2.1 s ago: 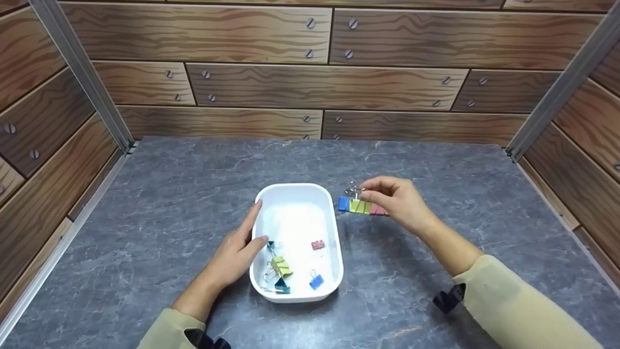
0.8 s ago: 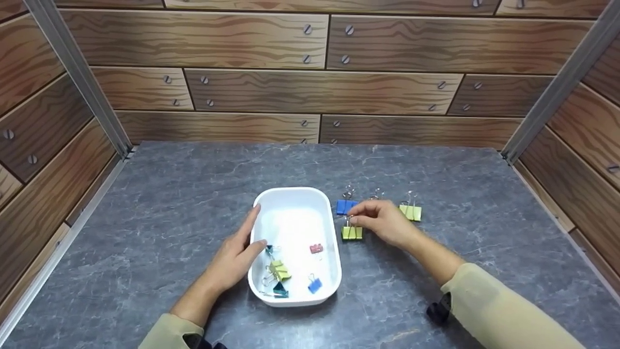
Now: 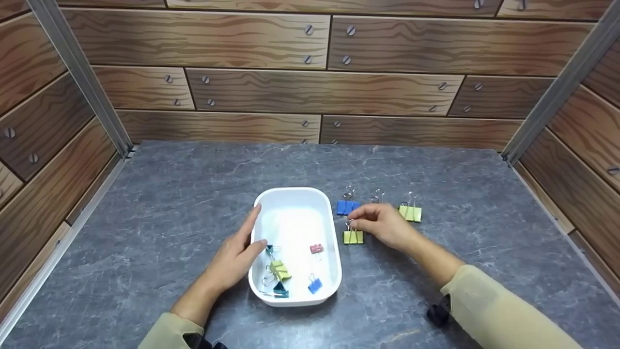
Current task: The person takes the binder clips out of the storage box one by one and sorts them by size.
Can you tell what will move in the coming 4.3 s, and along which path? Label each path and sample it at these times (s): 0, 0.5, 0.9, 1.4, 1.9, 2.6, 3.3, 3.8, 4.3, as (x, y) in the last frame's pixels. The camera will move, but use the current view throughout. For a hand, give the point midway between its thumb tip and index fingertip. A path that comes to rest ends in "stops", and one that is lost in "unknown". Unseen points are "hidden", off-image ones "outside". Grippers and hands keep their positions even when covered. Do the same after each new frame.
right hand: (357, 226) (357, 226) (360, 222) (368, 208) (337, 217) (287, 263) (282, 271) stops

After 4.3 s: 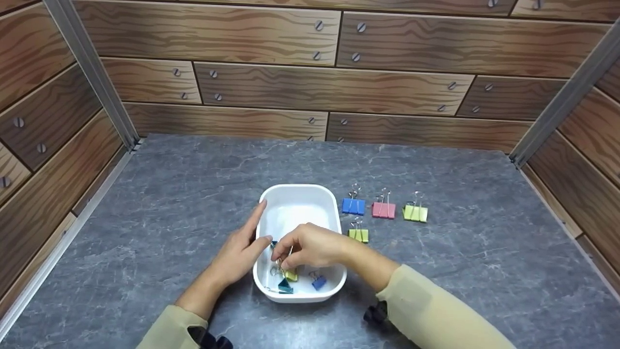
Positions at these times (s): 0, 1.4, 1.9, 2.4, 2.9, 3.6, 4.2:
medium yellow binder clip: (290, 274) (318, 234) (349, 210) (370, 214) (384, 226) (388, 235) (386, 237)
right hand: (289, 268) (324, 225) (361, 204) (379, 207) (392, 219) (397, 226) (396, 227)

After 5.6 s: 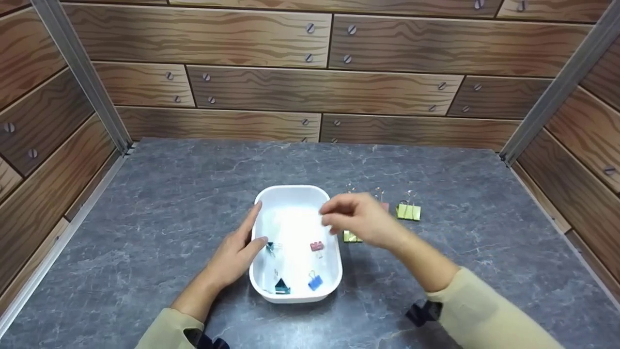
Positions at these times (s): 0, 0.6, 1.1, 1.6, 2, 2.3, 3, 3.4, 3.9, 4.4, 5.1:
medium teal binder clip: (281, 287) (281, 287) (281, 287) (281, 287) (285, 286) (287, 284) (288, 288) (286, 289) (285, 288) (287, 265) (345, 224)
right hand: (329, 222) (292, 255) (283, 269) (284, 275) (285, 276) (284, 273) (284, 286) (287, 290) (286, 283) (292, 259) (351, 216)

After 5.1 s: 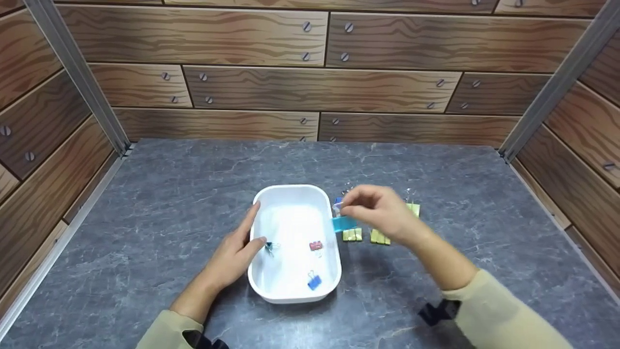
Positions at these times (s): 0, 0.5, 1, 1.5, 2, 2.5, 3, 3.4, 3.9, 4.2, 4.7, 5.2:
medium teal binder clip: (344, 223) (395, 220) (410, 227) (413, 235) stops
right hand: (350, 215) (399, 211) (413, 218) (417, 224) (420, 227) (421, 227) (426, 219) (420, 204) (353, 223) (318, 242) (312, 268) (316, 275)

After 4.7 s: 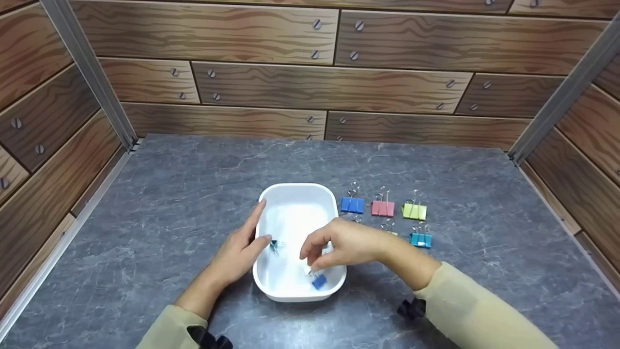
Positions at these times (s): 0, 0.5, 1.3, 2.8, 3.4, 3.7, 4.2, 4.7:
small blue binder clip: (319, 281) (319, 281) (320, 282) (314, 243) (358, 236) (362, 249) (361, 258) (360, 262)
right hand: (317, 267) (321, 275) (324, 279) (325, 237) (365, 229) (368, 242) (366, 251) (364, 255)

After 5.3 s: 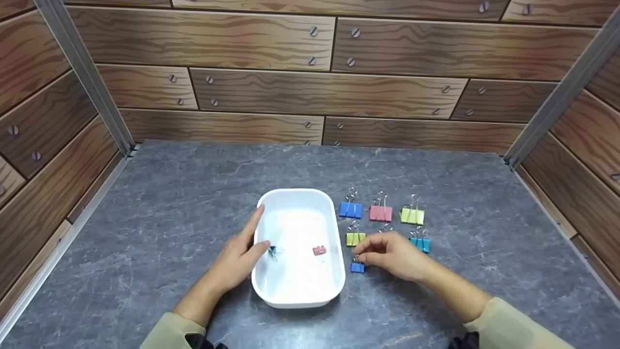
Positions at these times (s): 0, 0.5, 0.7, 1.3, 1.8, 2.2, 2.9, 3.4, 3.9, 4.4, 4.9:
small pink binder clip: (319, 250) (319, 250) (319, 250) (319, 250) (319, 250) (319, 250) (318, 251) (318, 257) (312, 250) (327, 231) (363, 231)
right hand: (364, 260) (369, 248) (362, 243) (331, 241) (327, 252) (326, 255) (327, 256) (323, 253) (319, 242) (337, 223) (370, 225)

